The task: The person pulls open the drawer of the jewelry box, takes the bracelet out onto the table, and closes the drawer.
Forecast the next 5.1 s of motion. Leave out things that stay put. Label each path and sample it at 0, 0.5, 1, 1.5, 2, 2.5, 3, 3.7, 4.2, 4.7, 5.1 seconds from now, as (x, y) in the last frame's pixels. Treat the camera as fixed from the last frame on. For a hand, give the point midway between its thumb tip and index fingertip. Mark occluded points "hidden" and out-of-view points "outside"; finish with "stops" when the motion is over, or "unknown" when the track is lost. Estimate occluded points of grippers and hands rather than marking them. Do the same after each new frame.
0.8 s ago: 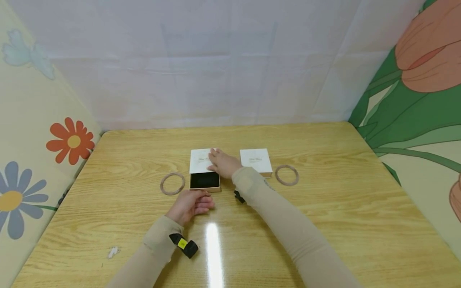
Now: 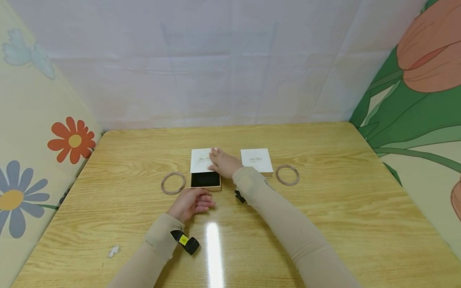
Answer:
left hand: (210, 194) (210, 193) (210, 191) (210, 191) (210, 189) (210, 188) (210, 187) (210, 186) (210, 184) stops

